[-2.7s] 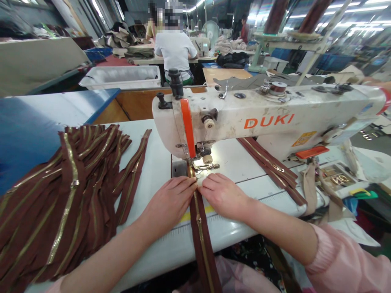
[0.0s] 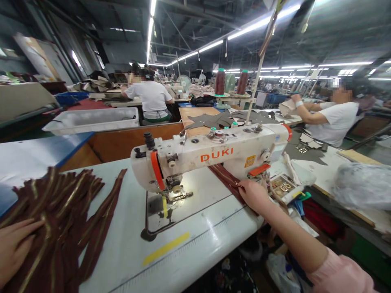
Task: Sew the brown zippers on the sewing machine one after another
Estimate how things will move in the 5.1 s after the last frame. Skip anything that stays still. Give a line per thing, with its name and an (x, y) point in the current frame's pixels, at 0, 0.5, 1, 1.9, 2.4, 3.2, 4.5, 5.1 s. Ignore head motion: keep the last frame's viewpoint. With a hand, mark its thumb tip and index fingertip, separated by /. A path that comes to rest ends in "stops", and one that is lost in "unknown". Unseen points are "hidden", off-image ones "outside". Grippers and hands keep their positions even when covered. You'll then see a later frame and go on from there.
brown zipper with gold teeth: (231, 182) (207, 213) (197, 242) (204, 245) (140, 264) (159, 225) (162, 217) (165, 209)
right hand: (241, 187)/(238, 191) (209, 218)/(214, 227) (193, 253)/(188, 258) (197, 230)/(194, 232) (150, 279)/outside (168, 226)/(170, 232) (174, 213)/(171, 217) (167, 198)/(166, 197)

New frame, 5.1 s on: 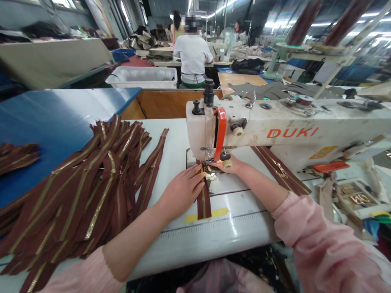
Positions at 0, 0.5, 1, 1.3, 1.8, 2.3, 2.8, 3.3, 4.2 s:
small metal thread snips: (214, 164) (216, 166) (217, 167) (217, 167) (216, 167) (215, 167) (215, 167) (217, 168) (221, 170)
left hand: (203, 182)/(207, 175) (205, 181)/(208, 174) (207, 182)/(210, 174) (208, 182)/(209, 174) (206, 182)/(209, 175) (206, 182)/(209, 176) (206, 181)/(209, 175) (208, 196)/(210, 187) (204, 223)/(215, 214)

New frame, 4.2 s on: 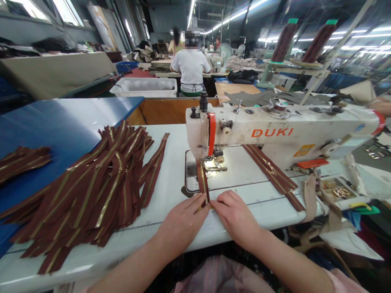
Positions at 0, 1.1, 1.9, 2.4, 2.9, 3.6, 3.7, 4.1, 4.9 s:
brown zipper with gold teeth: (202, 177) (203, 177) (202, 177) (202, 176) (202, 175) (202, 169) (202, 169) (202, 171) (202, 166)
left hand: (201, 213)/(210, 206) (204, 211)/(211, 204) (205, 212)/(211, 206) (205, 212)/(211, 205) (204, 209)/(210, 204) (205, 193)/(207, 189) (204, 192)/(208, 186) (202, 193)/(206, 184) (201, 180)/(203, 176)
right hand: (214, 209)/(209, 208) (211, 184)/(208, 184) (207, 186)/(209, 188) (205, 187)/(208, 188) (206, 184)/(208, 186) (207, 178)/(207, 180) (207, 179)/(208, 181) (209, 187)/(209, 189) (208, 177)/(207, 179)

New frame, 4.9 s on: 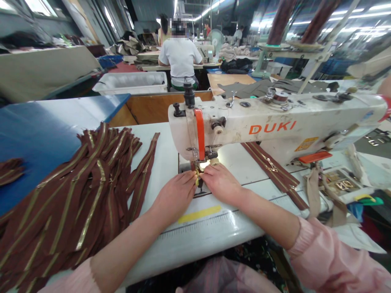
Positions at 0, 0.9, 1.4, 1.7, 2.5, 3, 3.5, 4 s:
brown zipper with gold teeth: (196, 168) (196, 165) (188, 180) (187, 182) (147, 252) (115, 231) (128, 225) (128, 228)
left hand: (196, 185)/(198, 179) (192, 176)/(197, 171) (181, 217)/(192, 205) (185, 192)/(196, 189) (131, 277)/(158, 237) (178, 206)/(190, 200) (190, 192)/(195, 195) (188, 192)/(194, 193)
right hand: (203, 180)/(203, 182) (205, 178)/(204, 182) (206, 180)/(203, 183) (205, 189)/(201, 190) (209, 199)/(214, 204) (188, 190)/(185, 195) (206, 189)/(198, 189) (201, 183)/(200, 187)

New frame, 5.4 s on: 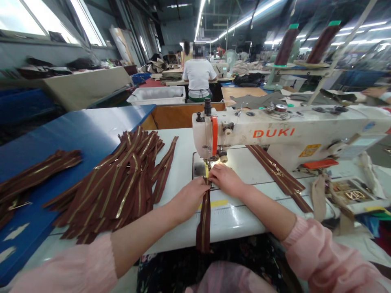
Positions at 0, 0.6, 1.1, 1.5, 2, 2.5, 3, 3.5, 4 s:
brown zipper with gold teeth: (205, 216) (205, 214) (209, 214) (211, 217) (213, 216) (213, 216) (213, 215) (213, 215) (216, 216)
left hand: (205, 191)/(210, 196) (199, 195)/(212, 190) (203, 188)/(213, 182) (206, 184)/(213, 178) (207, 180)/(213, 175) (206, 179)/(212, 175) (206, 180)/(212, 176) (207, 181)/(213, 177) (212, 225)/(222, 216)
right hand: (209, 179)/(211, 180) (209, 176)/(210, 179) (214, 184)/(213, 187) (212, 184)/(212, 185) (213, 182)/(214, 184) (213, 183)/(215, 183) (213, 183)/(213, 182) (215, 180)/(214, 181) (221, 198)/(216, 201)

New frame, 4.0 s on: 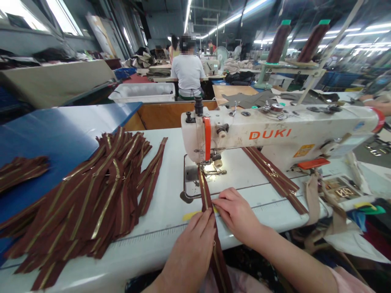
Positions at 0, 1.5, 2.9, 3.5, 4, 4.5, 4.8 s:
brown zipper with gold teeth: (211, 225) (212, 230) (213, 230) (213, 232) (212, 228) (209, 221) (208, 216)
left hand: (207, 237)/(218, 224) (206, 213)/(213, 209) (204, 208)/(212, 205) (203, 208)/(211, 204) (201, 208)/(210, 204) (201, 198)/(209, 195) (201, 189)/(208, 185)
right hand: (217, 206)/(210, 209) (215, 216)/(212, 215) (215, 212)/(216, 215) (215, 211)/(215, 213) (215, 212)/(214, 214) (213, 199)/(213, 201) (209, 187)/(210, 190)

